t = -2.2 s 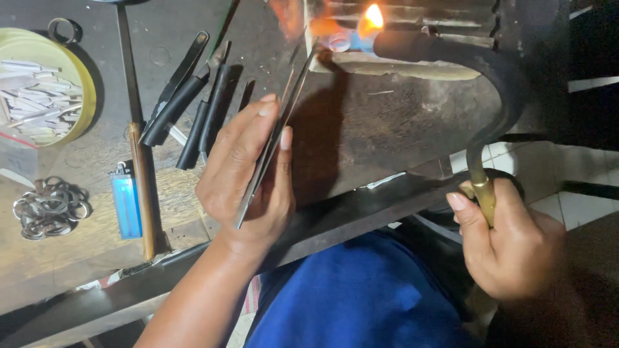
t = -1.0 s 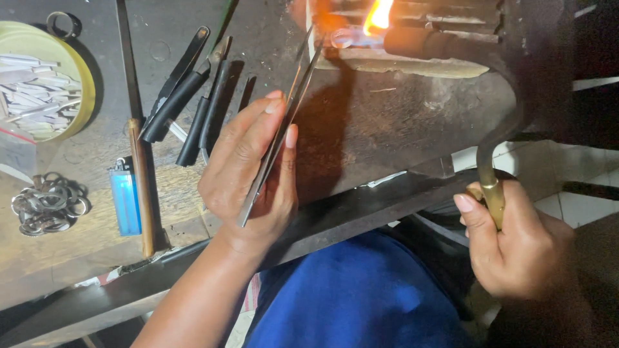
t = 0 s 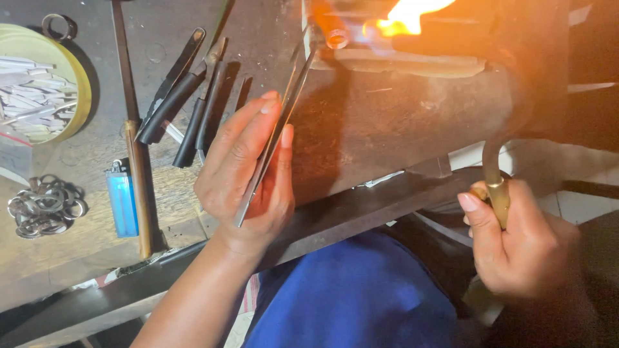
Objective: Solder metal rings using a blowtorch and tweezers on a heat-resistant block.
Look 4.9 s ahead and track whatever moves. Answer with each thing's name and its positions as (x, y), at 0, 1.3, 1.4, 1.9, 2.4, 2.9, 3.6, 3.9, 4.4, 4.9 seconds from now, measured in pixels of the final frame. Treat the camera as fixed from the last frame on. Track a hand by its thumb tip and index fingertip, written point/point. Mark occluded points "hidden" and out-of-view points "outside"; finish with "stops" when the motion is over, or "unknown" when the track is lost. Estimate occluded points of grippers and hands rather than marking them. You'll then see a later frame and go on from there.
curved blowtorch with brass handle: (511, 125) (511, 125) (504, 125) (500, 122) (508, 125) (502, 126) (503, 125) (510, 128) (508, 127) (555, 126)

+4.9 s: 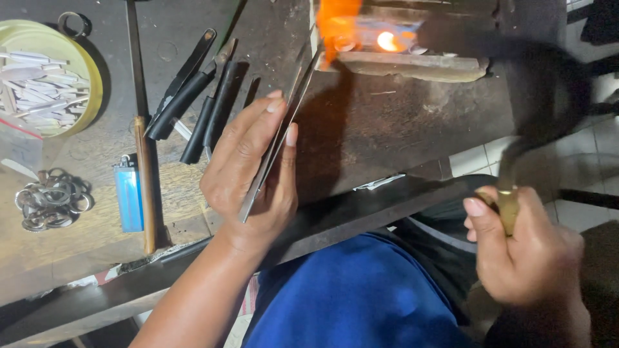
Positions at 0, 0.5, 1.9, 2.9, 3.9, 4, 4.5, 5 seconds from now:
long steel tweezers: (280, 131) (279, 126) (279, 134) (290, 134) (286, 136) (287, 136) (288, 136) (296, 139)
curved blowtorch with brass handle: (551, 130) (503, 126) (516, 108) (513, 108) (502, 112) (500, 114) (503, 112) (501, 119)
left hand: (288, 126)/(283, 108) (285, 125)/(278, 105) (287, 128)/(280, 105) (296, 129)/(294, 113) (296, 128)/(291, 115) (296, 128)/(291, 115) (298, 129)/(295, 116) (307, 133)/(302, 120)
right hand: (478, 203)/(486, 201) (463, 197)/(470, 191) (461, 184)/(462, 179) (455, 181)/(461, 183) (446, 185)/(451, 186) (446, 188)/(450, 187) (447, 187)/(451, 186) (445, 193)/(447, 192)

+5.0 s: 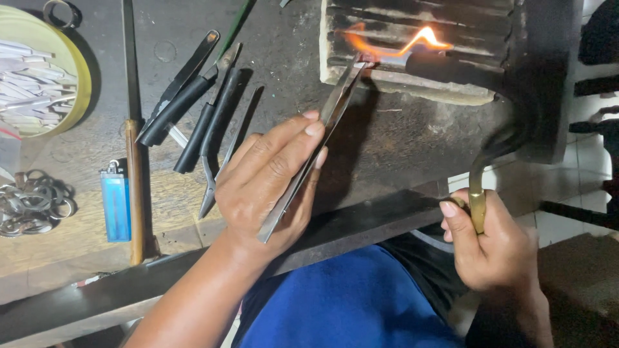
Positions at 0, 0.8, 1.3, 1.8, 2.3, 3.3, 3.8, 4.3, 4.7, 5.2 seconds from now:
curved blowtorch with brass handle: (512, 139) (510, 152) (526, 157) (522, 154) (521, 154) (515, 151) (503, 153) (509, 153) (514, 150) (529, 159)
left hand: (323, 145)/(321, 133) (313, 141)/(311, 125) (315, 143)/(312, 127) (315, 143)/(312, 127) (316, 142)/(314, 127) (322, 147)/(321, 128) (325, 148)/(322, 129) (328, 146)/(326, 131) (324, 145)/(326, 129) (320, 153)/(318, 135)

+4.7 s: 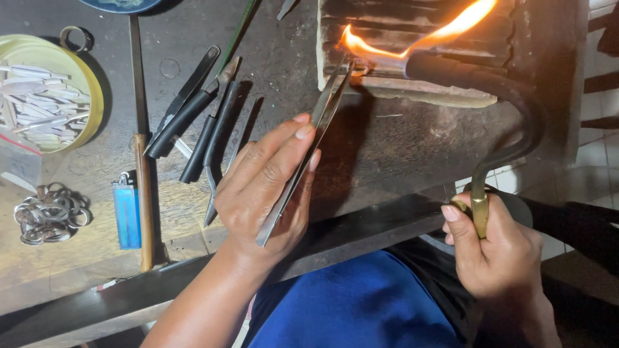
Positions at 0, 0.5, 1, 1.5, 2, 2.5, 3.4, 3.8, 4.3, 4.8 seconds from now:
long steel tweezers: (307, 154) (302, 161) (299, 162) (300, 161) (295, 161) (298, 161) stops
curved blowtorch with brass handle: (517, 150) (534, 158) (527, 164) (525, 163) (529, 169) (529, 171) (538, 169) (533, 171) (560, 181) (530, 175)
silver metal ring: (361, 66) (349, 68) (344, 67) stops
left hand: (314, 150)/(314, 135) (310, 159)/(305, 141) (308, 157)/(304, 143) (309, 157)/(305, 142) (304, 156)/(300, 141) (309, 158)/(302, 145) (309, 158)/(306, 144) (309, 158)/(305, 144) (309, 158)/(299, 145) (311, 161)/(304, 147)
right hand: (452, 209)/(454, 206) (462, 217)/(465, 207) (459, 217)/(462, 216) (457, 218)/(462, 211) (461, 221)/(465, 217) (458, 222)/(465, 217) (462, 222)/(469, 217) (460, 222)/(468, 218) (468, 224)/(475, 219) (462, 224)/(467, 221)

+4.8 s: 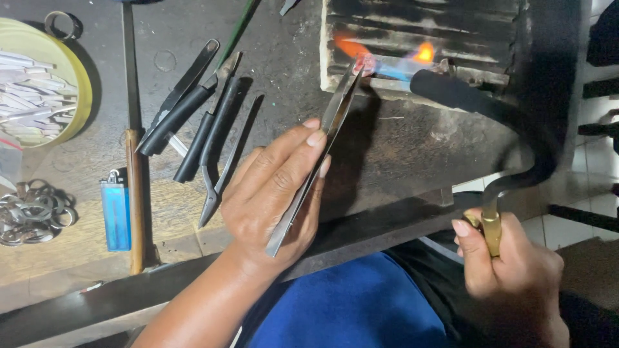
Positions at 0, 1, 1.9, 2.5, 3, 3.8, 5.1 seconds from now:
curved blowtorch with brass handle: (535, 176) (540, 176) (534, 179) (535, 180) (536, 181) (538, 181) (563, 179)
left hand: (326, 156)/(322, 142) (326, 158)/(322, 144) (328, 157)/(322, 144) (330, 157)/(324, 143) (327, 159)/(324, 145) (329, 159)/(325, 145) (310, 158)/(305, 140)

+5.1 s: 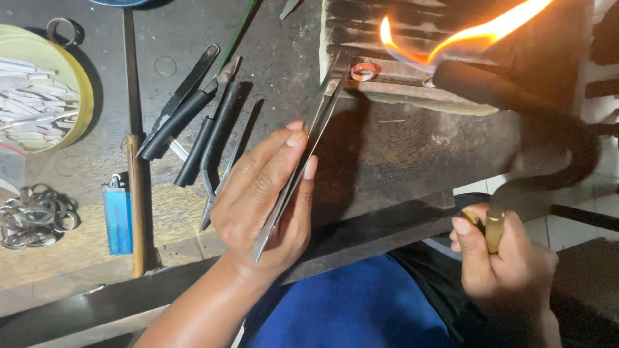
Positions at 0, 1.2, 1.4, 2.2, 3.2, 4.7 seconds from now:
long steel tweezers: (301, 160) (303, 162) (301, 164) (301, 167) (299, 166) (309, 145)
curved blowtorch with brass handle: (565, 178) (557, 161) (536, 167) (511, 159) (481, 147) (528, 139)
left hand: (308, 157)/(302, 139) (309, 156)/(307, 139) (311, 156)/(305, 139) (309, 163)/(304, 144) (311, 160)/(306, 146) (312, 294)/(307, 274)
right hand: (465, 220)/(470, 214) (470, 218)/(466, 196) (464, 213)/(461, 210) (455, 214)/(465, 206) (450, 213)/(456, 200) (480, 211)/(480, 205)

